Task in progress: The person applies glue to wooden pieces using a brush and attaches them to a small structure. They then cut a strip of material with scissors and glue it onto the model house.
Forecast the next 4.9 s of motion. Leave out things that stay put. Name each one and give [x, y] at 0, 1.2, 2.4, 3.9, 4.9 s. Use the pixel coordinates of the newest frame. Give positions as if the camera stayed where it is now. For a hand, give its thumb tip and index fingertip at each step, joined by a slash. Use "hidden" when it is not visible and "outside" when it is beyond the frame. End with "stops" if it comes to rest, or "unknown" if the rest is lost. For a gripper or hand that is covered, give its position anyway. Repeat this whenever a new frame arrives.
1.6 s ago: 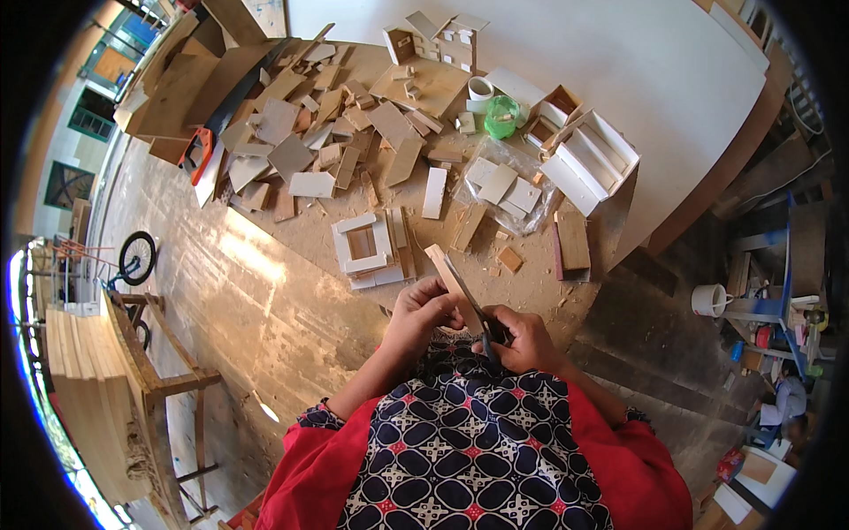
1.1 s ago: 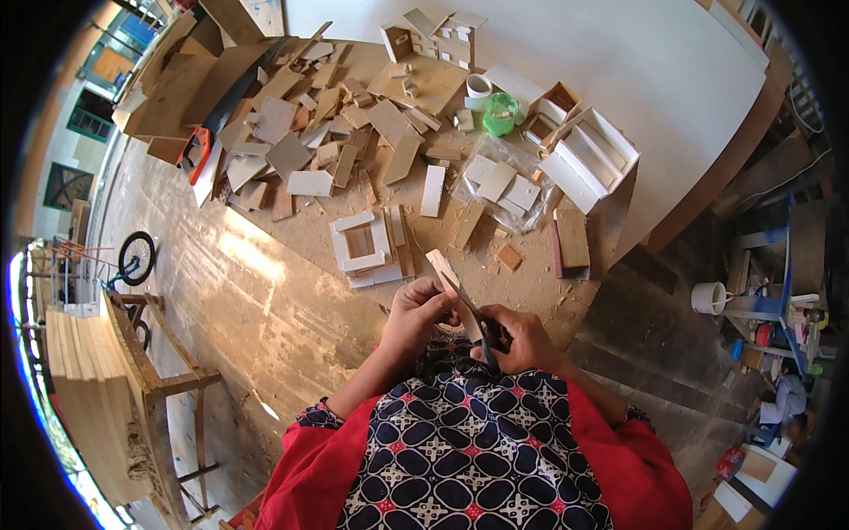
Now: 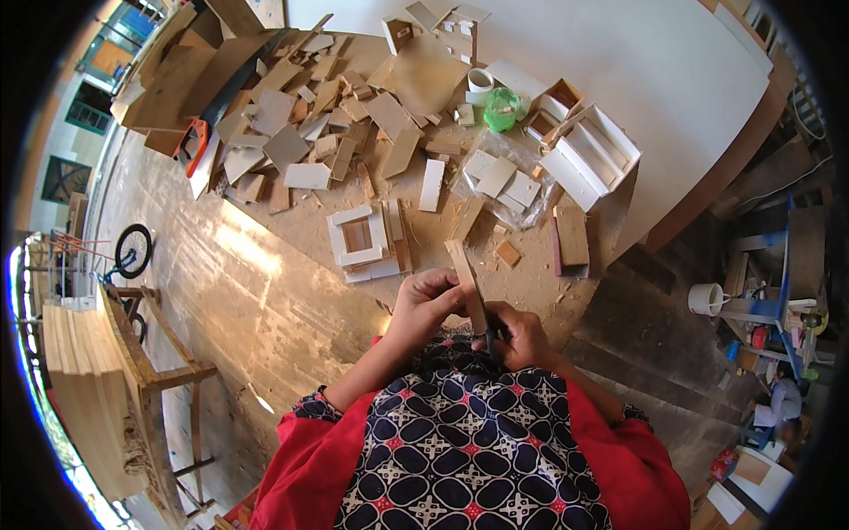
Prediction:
black-handled scissors: [488, 331] [507, 306] [520, 246] stops
thin white-faced wooden strip: [467, 282] [458, 277] [458, 295] [412, 280] [409, 272]
left hand: [465, 287]/[471, 291] [453, 291]/[464, 287] [458, 306]/[471, 302] [410, 295]/[418, 298] [408, 289]/[417, 292]
right hand: [473, 345]/[479, 308] [504, 333]/[504, 308] [534, 291]/[546, 250] [413, 249]/[416, 245] [410, 229]/[405, 226]

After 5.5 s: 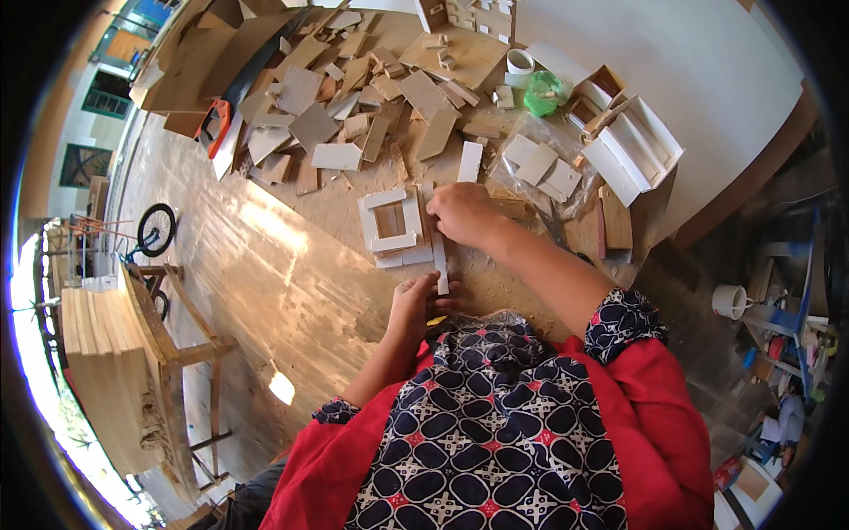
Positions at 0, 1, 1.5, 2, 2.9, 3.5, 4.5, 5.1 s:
thin white-faced wooden strip: [439, 260] [439, 263] [438, 261] [440, 260] [443, 275] [441, 295] [425, 292] [426, 291]
small wooden glue brush: [549, 95] [549, 95] [549, 95] [549, 95] [545, 91] [549, 122] [454, 264] [565, 89]
left hand: [436, 274]/[445, 277] [434, 273]/[445, 278] [438, 271]/[447, 276] [440, 277]/[448, 277] [438, 296]/[446, 293] [427, 301]/[430, 290] [419, 304]/[422, 297] [422, 303]/[425, 295]
right hand: [443, 220]/[436, 215] [438, 221]/[439, 220] [438, 241]/[442, 225] [487, 164]/[488, 151] [546, 90]/[547, 85] [562, 123]/[556, 121] [471, 288]/[467, 284] [573, 90]/[577, 85]

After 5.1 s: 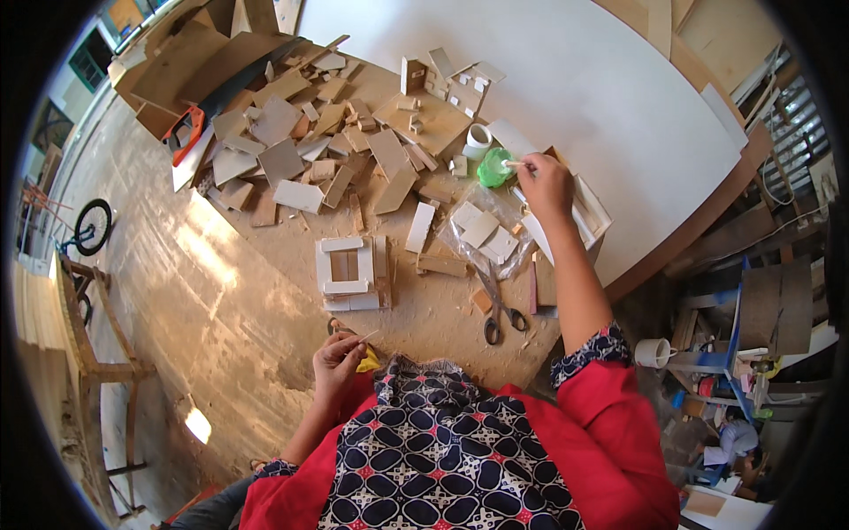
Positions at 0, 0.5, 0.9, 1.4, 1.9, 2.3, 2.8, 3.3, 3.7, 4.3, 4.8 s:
thin white-faced wooden strip: [366, 338] [357, 343] [367, 331] [367, 337] [363, 332] [368, 327] [385, 318] [386, 312] stops
small wooden glue brush: [515, 164] [506, 162] [474, 209] [402, 284] [397, 311] [406, 315] [520, 167] [497, 167] stops
left hand: [362, 349]/[364, 342] [354, 352]/[356, 346] [359, 345]/[362, 340] [360, 350]/[362, 344] [359, 347]/[362, 345] [362, 346]/[365, 343] [383, 339]/[389, 342] [387, 328]/[393, 332] [384, 321]/[390, 328] stops
right hand: [521, 166]/[525, 162] [516, 157]/[519, 157] [495, 206]/[492, 206] [417, 292]/[417, 284] [414, 334]/[410, 328] [427, 323]/[428, 315] [529, 175]/[534, 169] [432, 237]/[433, 228] [398, 286]/[396, 276] [389, 282]/[388, 276] [386, 289]/[389, 277]

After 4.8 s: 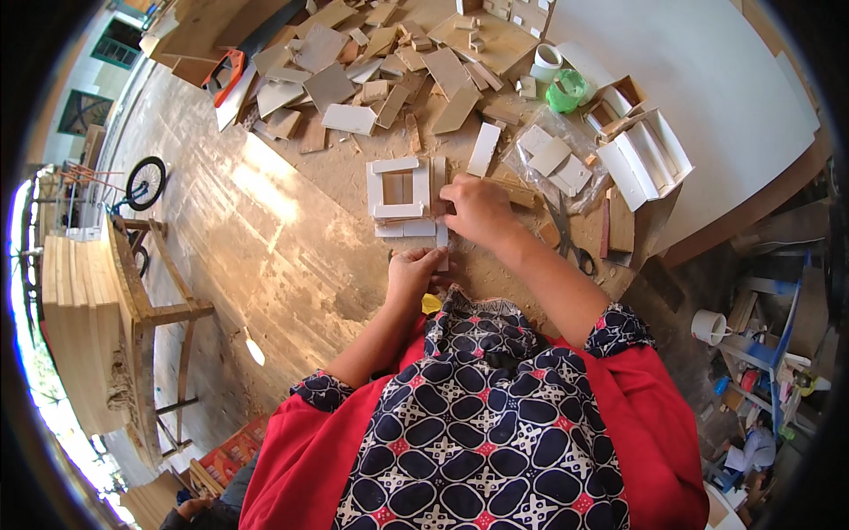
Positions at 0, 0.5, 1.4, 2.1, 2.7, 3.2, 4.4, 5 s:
left hand: [442, 249]/[445, 254] [439, 247]/[444, 255] [440, 250]/[445, 257] [436, 247]/[442, 255] [431, 260]/[429, 238] [435, 260]/[438, 230] [432, 256]/[438, 219] [430, 250]/[440, 222]
right hand: [446, 216]/[450, 203] [447, 219]/[451, 208] [453, 220]/[454, 219] [445, 231]/[450, 217] [448, 231]/[452, 218] [452, 214]/[450, 203] [449, 206]/[448, 208] [575, 257]/[577, 238]

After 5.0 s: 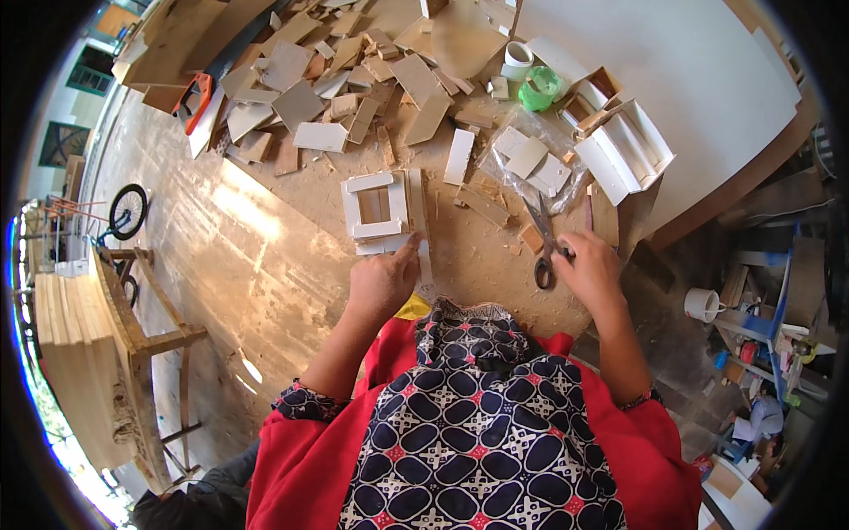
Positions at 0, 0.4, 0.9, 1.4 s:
right hand: [559, 256]/[560, 237] [561, 273]/[568, 245] [552, 286]/[563, 250] [553, 283]/[562, 251]

